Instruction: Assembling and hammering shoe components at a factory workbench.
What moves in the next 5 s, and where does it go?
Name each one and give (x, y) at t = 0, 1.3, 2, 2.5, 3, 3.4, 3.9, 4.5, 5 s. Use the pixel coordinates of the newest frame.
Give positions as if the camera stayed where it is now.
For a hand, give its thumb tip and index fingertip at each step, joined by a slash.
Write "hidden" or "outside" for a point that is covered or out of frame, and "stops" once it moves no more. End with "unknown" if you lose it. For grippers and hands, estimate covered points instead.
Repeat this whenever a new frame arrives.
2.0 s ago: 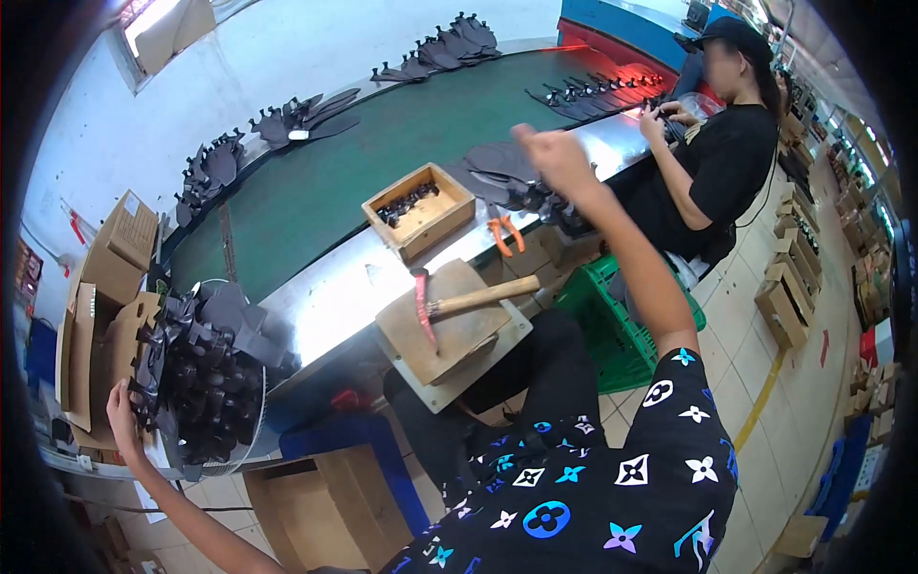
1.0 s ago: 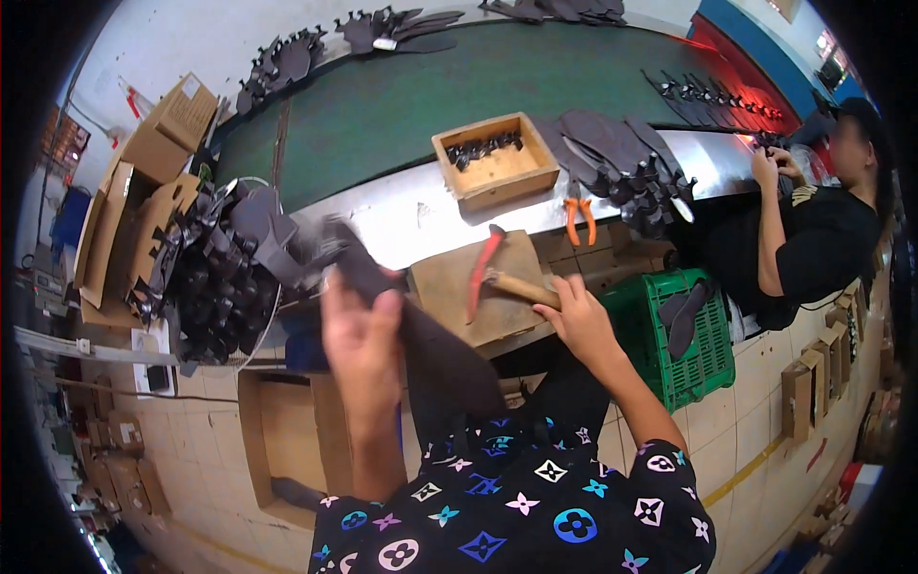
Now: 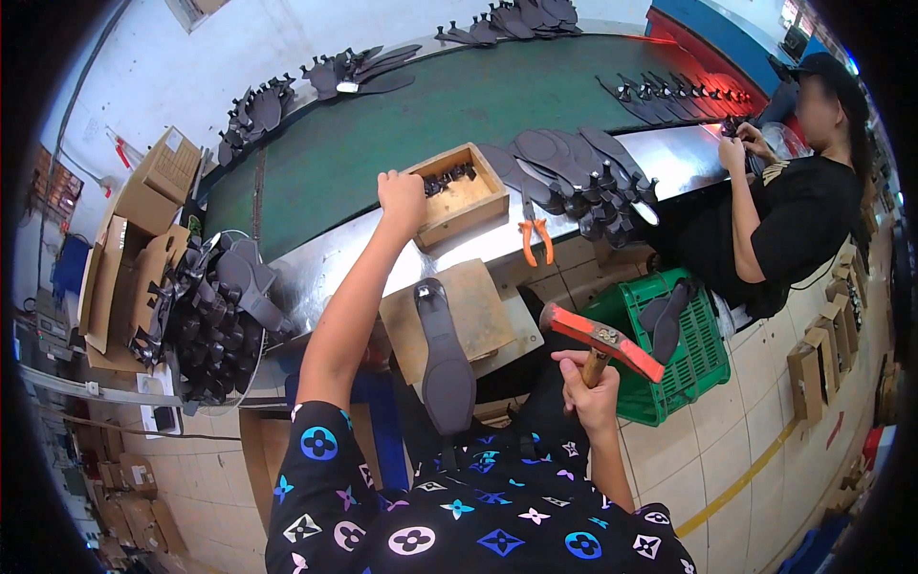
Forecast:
red-headed hammer with wooden handle: (598, 356) (506, 284) (449, 276) (463, 272) (520, 313) (547, 330) (450, 317) (429, 353) (429, 353)
dark heeled shoe sole: (445, 356) (446, 358) (467, 361) (469, 360) (466, 362) (471, 361) (487, 445) (486, 492) (488, 448)
small black heel tip: hidden (461, 312) (439, 290) (446, 291) (441, 293) (444, 293) (471, 380) (479, 432) (464, 386)
left hand: (408, 195)/(406, 197) (431, 297)/(415, 284) (441, 303)/(436, 283) (442, 305)/(440, 285) (447, 310)/(425, 271) (455, 319)/(415, 265) (457, 404)/(473, 394) (470, 449)/(502, 465) (460, 413)/(480, 406)
right hand: (561, 363)/(553, 362) (468, 320)/(471, 309) (454, 296)/(446, 280) (457, 303)/(453, 283) (490, 343)/(491, 315) (485, 341)/(481, 326) (474, 333)/(466, 307) (477, 429)/(462, 441) (468, 360)/(466, 321)

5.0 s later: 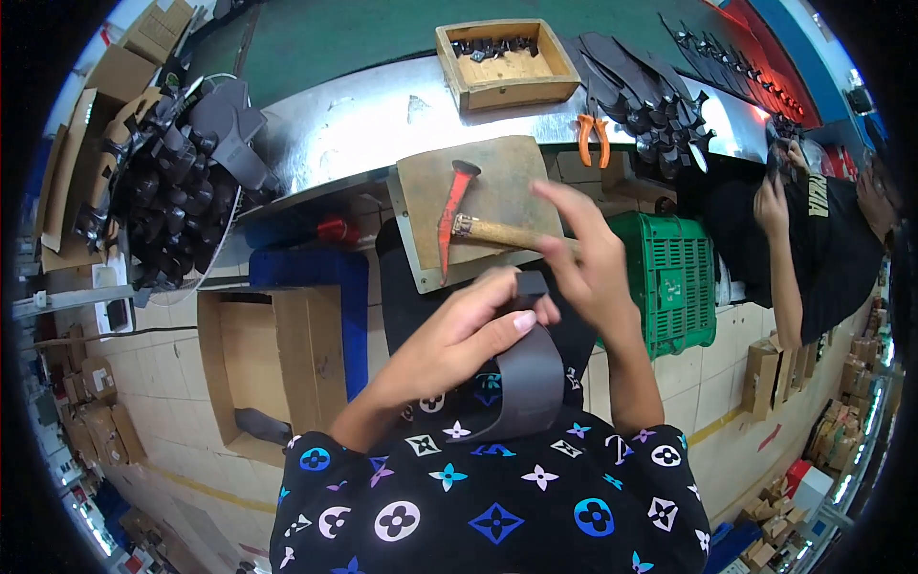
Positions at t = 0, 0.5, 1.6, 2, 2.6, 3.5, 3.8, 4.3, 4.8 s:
red-headed hammer with wooden handle: (488, 231) (590, 199) (484, 220) (478, 253) (488, 263) (488, 263) (488, 263) (522, 251) (636, 287)
dark heeled shoe sole: (528, 366) (492, 263) (534, 437) (546, 458) (465, 312) hidden hidden hidden hidden
dark heeled shoe sole: hidden hidden hidden hidden hidden (684, 90) (626, 31) (427, 265) (497, 284)
small black heel tip: (531, 284) hidden (543, 362) (561, 388) hidden hidden hidden hidden hidden
left hand: (526, 319)/(541, 313) (460, 184)/(464, 165) (532, 405)/(546, 395) (550, 426)/(555, 421) (396, 206)/(405, 175) (444, 187)/(444, 159) (490, 151)/(474, 94) (381, 183)/(338, 136) (458, 71)/(454, 57)
right hand: (526, 252)/(530, 204) (575, 244)/(568, 243) (512, 243)/(511, 213) (500, 267)/(503, 248) (553, 262)/(529, 248) (698, 105)/(711, 108) (636, 34)/(625, 36) (513, 274)/(547, 255) (614, 296)/(617, 289)

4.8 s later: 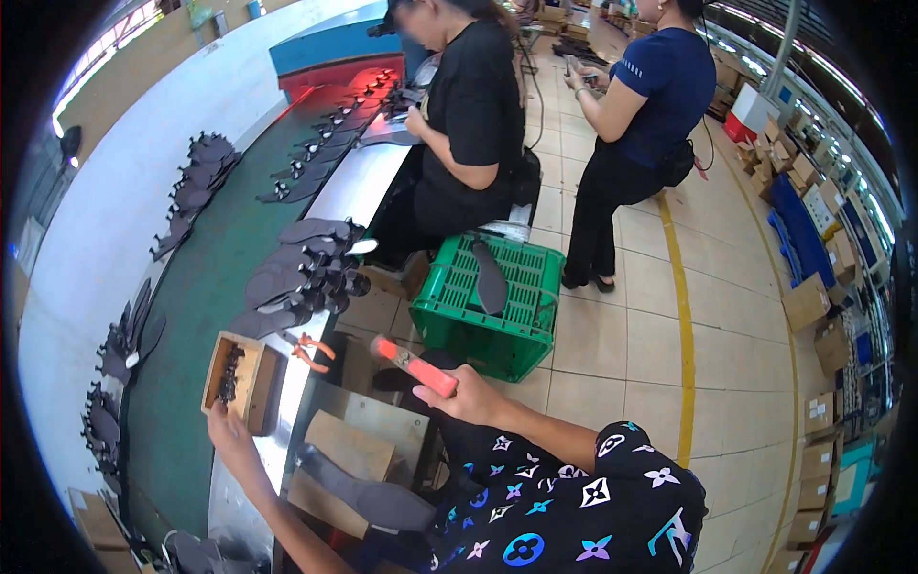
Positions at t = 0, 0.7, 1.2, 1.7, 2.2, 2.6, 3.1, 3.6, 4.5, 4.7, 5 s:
red-headed hammer with wooden handle: (426, 376) (413, 382) (378, 360) (321, 408) (321, 405) (313, 404) (316, 413) (301, 411) (315, 442) (310, 450) (318, 459)
dark heeled shoe sole: (359, 491) (359, 491) (359, 491) (359, 491) (359, 491) (359, 491) (359, 491) (370, 484) (374, 481) stops
small black heel tip: hidden hidden (237, 388) (306, 470) (327, 462) (328, 461) (331, 466) (310, 450) (316, 451) (317, 451) (324, 459)
left hand: (234, 416)/(225, 410) (234, 369)/(227, 365) (235, 399)/(219, 386) (319, 483)/(283, 475) (320, 467)/(291, 456) (342, 469)/(308, 453) (347, 465)/(321, 471) (323, 454)/(305, 446) (323, 459)/(312, 447) (325, 460)/(310, 447) (339, 459)/(279, 449)
right hand: (425, 399)/(424, 392) (405, 399)/(419, 399) (365, 393)/(359, 387) (317, 476)/(308, 459) (335, 460)/(333, 456) (322, 449)/(327, 447) (332, 462)/(331, 457) (316, 445)/(308, 438) (338, 463)/(313, 440) (345, 467)/(320, 447) (348, 467)/(322, 448)

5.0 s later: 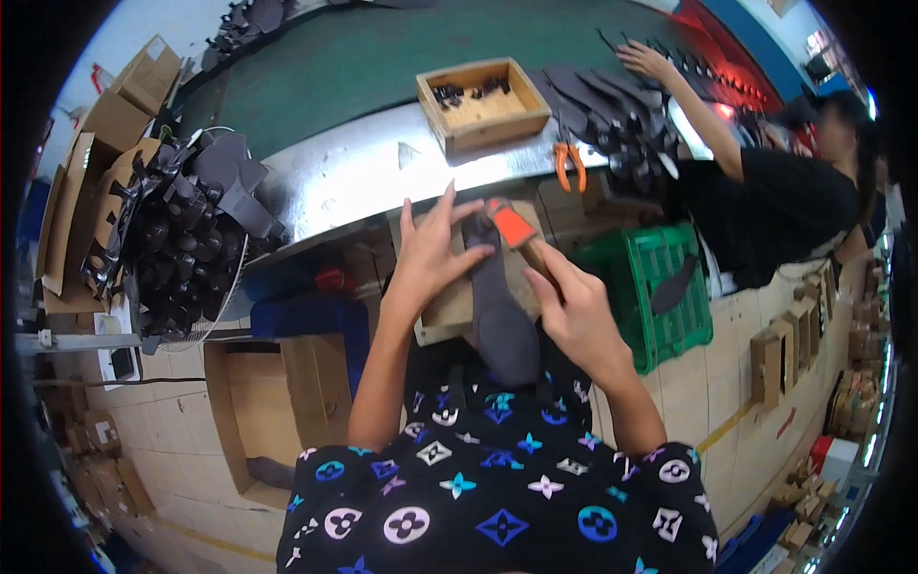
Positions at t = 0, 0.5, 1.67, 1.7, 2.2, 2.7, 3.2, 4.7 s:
red-headed hammer with wooden handle: (525, 241) (593, 227) (503, 280) (503, 280) (503, 280) (503, 280) (503, 280) (662, 331)
dark heeled shoe sole: (498, 301) (498, 316) (525, 453) (523, 452) (528, 373) (487, 326) (296, 161) (294, 164)
dark heeled shoe sole: hidden hidden hidden hidden hidden hidden (604, 92) (497, 304)
small black heel tip: (487, 238) (491, 263) (588, 422) (588, 421) hidden hidden hidden hidden
left hand: (485, 251)/(451, 182) (488, 279)/(492, 261) (565, 442)/(581, 457) (564, 441)/(581, 455) (526, 328)/(524, 328) (464, 225)/(472, 231) (300, 195)/(279, 191) (480, 225)/(456, 178)
right hand: (536, 277)/(538, 239) (573, 261)/(575, 238) (582, 432)/(585, 397) (581, 429)/(586, 396) (532, 320)/(510, 292) (489, 224)/(465, 194) (602, 124)/(607, 116) (628, 334)/(628, 342)

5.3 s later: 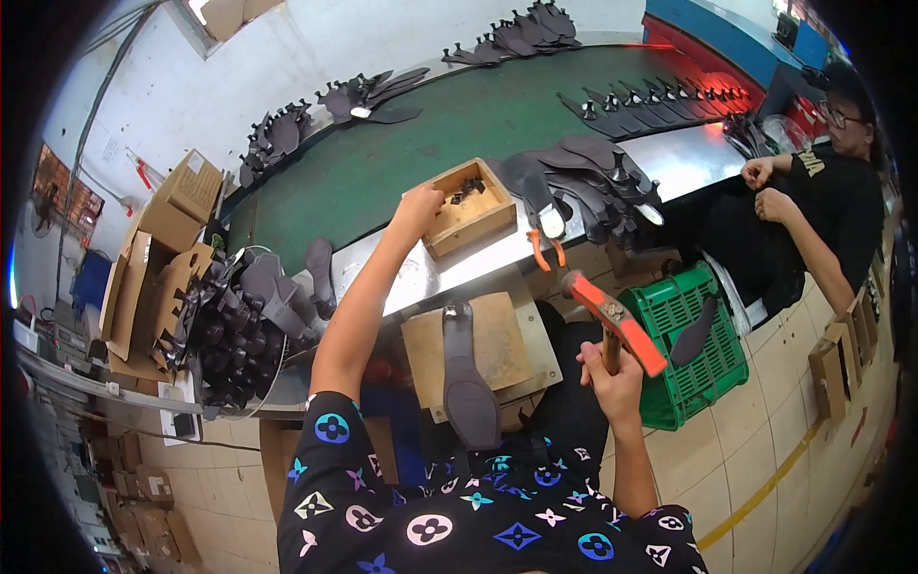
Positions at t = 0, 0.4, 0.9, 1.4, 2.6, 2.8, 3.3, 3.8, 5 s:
red-headed hammer with wooden handle: (612, 337) (578, 262) (511, 283) (472, 281) (465, 325) (457, 332) (569, 371) (476, 354) (465, 359)
dark heeled shoe sole: (466, 376) (466, 376) (466, 376) (480, 384) (474, 383) (478, 384) (474, 383) (480, 385) (432, 460)
small black heel tip: hidden (460, 230) (465, 308) (463, 309) (456, 323) (458, 322) (462, 320) hidden (483, 432)
left hand: (441, 205)/(438, 203) (451, 228)/(426, 200) (446, 317)/(437, 283) (469, 325)/(461, 310) (457, 333)/(459, 319) (460, 332)/(460, 318) (470, 343)/(425, 285) (468, 340)/(454, 301) (479, 451)/(519, 460)
right hand: (587, 345)/(585, 358) (537, 281)/(532, 267) (471, 322)/(473, 305) (474, 315)/(471, 300) (489, 368)/(488, 332) (488, 371)/(485, 336) (525, 397)/(527, 349) (494, 383)/(501, 350) (490, 426)/(469, 443)

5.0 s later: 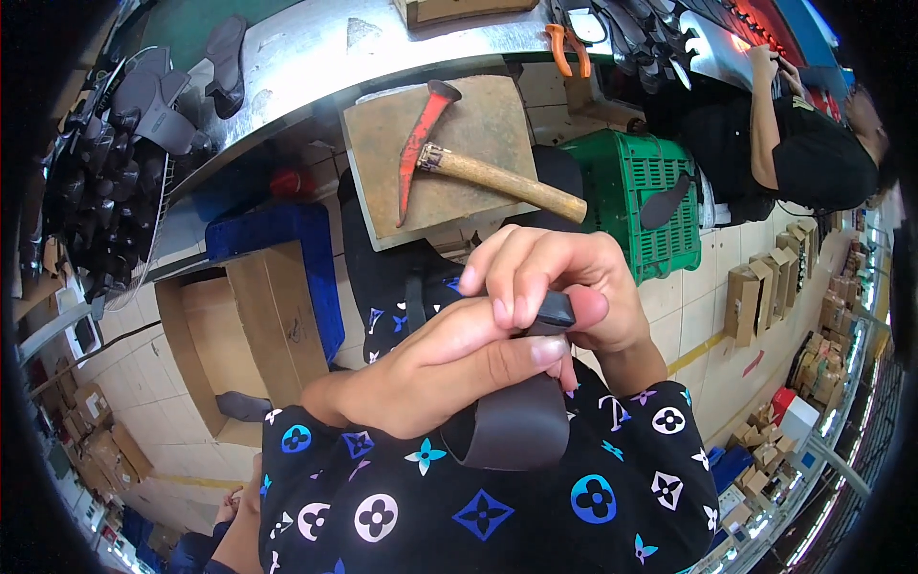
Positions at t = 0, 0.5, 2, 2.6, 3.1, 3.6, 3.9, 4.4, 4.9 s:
red-headed hammer with wooden handle: (466, 169) (466, 169) (466, 169) (636, 246) (672, 186) (676, 35) (638, 39) (499, 53) (460, 87)
dark heeled shoe sole: (522, 399) (544, 360) (246, 14) stops
dark heeled shoe sole: hidden hidden outside (484, 144) (484, 144) (484, 144) (484, 144) (470, 209) (455, 219)
small black heel tip: hidden hidden hidden hidden hidden (555, 64) (535, 66) (448, 97) hidden
left hand: (553, 346)/(584, 349) (557, 304)/(562, 295) (429, 1)/outside outside outside (522, 81)/(540, 77) (446, 68)/(440, 45) (449, 119)/(443, 96) (451, 128)/(451, 102)
right hand: (621, 317)/(521, 325) (547, 283)/(527, 272) (487, 150)/(539, 75) (603, 246)/(600, 242) (619, 186)/(610, 176) (579, 82)/(570, 64) (540, 87)/(539, 82) (468, 97)/(467, 85) (474, 120)/(469, 94)

